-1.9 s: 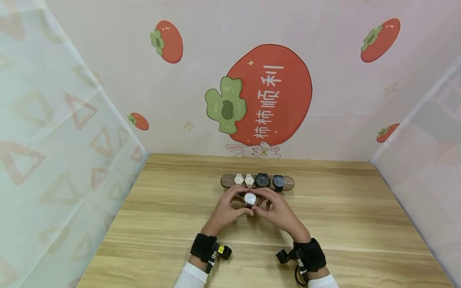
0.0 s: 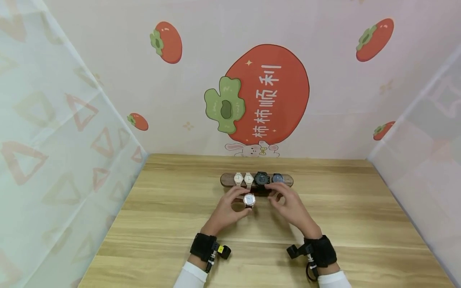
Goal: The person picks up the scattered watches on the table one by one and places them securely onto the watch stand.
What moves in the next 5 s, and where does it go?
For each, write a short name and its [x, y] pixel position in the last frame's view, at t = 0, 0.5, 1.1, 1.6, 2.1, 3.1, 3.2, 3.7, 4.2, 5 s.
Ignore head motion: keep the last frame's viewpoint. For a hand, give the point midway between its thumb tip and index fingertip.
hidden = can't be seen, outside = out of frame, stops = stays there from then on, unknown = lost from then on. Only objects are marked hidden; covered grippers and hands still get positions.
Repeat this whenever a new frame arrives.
silver watch with white dial and dark strap: [249, 200] [242, 198] [231, 192] [225, 191] [221, 189] [220, 180] [220, 180] [223, 179] [225, 179] [228, 180]
left hand: [247, 201] [240, 200] [229, 195] [222, 193] [218, 191] [216, 181] [217, 180] [219, 179] [221, 180] [225, 181]
right hand: [264, 193] [279, 183] stops

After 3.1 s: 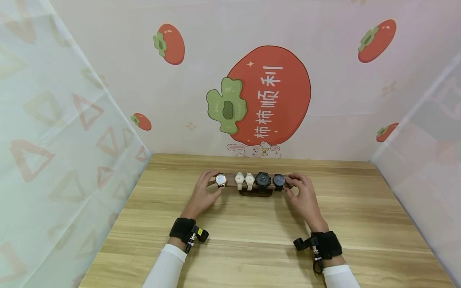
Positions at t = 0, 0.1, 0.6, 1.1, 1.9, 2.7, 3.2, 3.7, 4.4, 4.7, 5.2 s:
left hand: [217, 181] [218, 180] [221, 179] [223, 180] [226, 181] [228, 180] [227, 180] [222, 181] [200, 187] [195, 189] [195, 191]
right hand: [283, 186] [283, 185] [283, 185] [283, 185] [283, 185] [283, 185] [284, 185] [287, 183] [308, 189] [313, 190] [312, 193]

